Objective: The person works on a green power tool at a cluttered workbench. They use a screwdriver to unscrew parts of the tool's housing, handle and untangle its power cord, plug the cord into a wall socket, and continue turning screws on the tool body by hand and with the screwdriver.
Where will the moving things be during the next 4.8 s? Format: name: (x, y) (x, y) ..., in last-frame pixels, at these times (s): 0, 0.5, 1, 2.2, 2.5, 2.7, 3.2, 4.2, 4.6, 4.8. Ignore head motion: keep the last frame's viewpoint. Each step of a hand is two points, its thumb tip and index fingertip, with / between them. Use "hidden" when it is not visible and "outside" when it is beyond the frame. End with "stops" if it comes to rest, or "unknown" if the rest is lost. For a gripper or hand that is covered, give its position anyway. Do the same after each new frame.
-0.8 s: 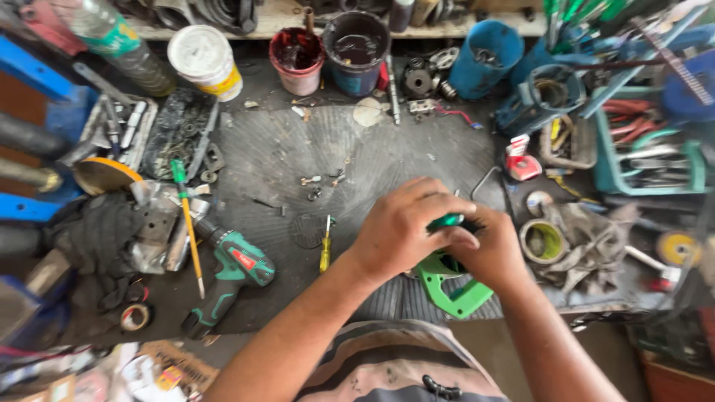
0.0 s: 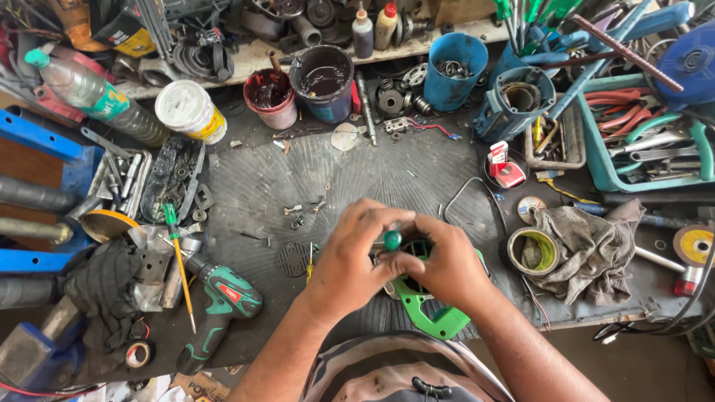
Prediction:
green circular saw: (425, 293) (416, 289) (418, 290) (420, 295) (420, 295) (419, 294) (421, 293) (418, 295) (408, 290) (416, 293)
large green-handled screwdriver: (392, 240) (389, 239) (395, 242) (390, 243) (388, 242) (387, 251) (393, 247) (405, 248) (409, 249) (408, 261)
left hand: (412, 258)/(409, 218) (405, 254)/(410, 204) (411, 254)/(401, 218) (393, 257)/(399, 223) (396, 259)/(401, 221) (404, 266)/(402, 218) (401, 265)/(403, 218) (409, 268)/(413, 231) (369, 257)/(366, 244) (385, 271)/(385, 254)
right hand: (400, 259)/(404, 233) (399, 259)/(402, 233) (400, 259)/(403, 233) (397, 263)/(398, 233) (395, 264)/(399, 236) (395, 267)/(401, 237) (397, 267)/(400, 231) (400, 270)/(399, 238) (399, 266)/(392, 245) (401, 269)/(397, 244)

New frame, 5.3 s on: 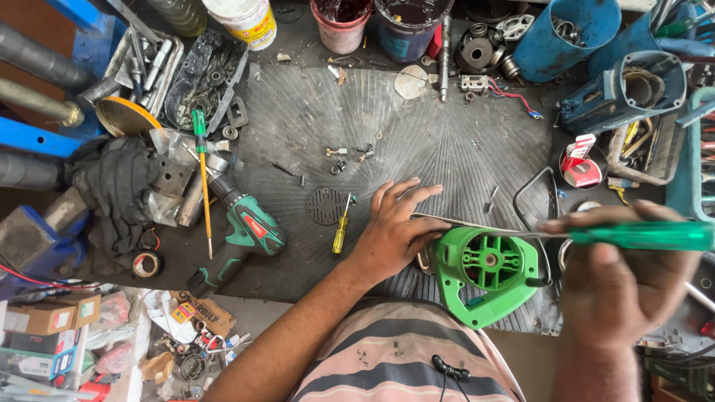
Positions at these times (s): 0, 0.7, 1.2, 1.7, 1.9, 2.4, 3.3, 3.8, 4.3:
green circular saw: (485, 271) (499, 277) (506, 288) (465, 289) (464, 289) (460, 288) (470, 286) (482, 277) (515, 274)
large green-handled screwdriver: (609, 236) (653, 287) hidden hidden hidden hidden hidden hidden (575, 235)
left hand: (440, 239)/(447, 227) (337, 166)/(333, 149) (525, 260)/(532, 240) (473, 246)/(463, 241) (471, 247)/(460, 242) (468, 247)/(453, 243) (480, 296)/(473, 239) (478, 298)/(467, 198) (503, 269)/(532, 189)
right hand: (601, 249)/(631, 219) outside/(639, 305) (650, 265)/(590, 282) (559, 227)/(530, 242) (559, 227)/(529, 238) (557, 237)/(526, 246) (522, 239)/(512, 260) (536, 256)/(528, 273) (639, 231)/(547, 212)

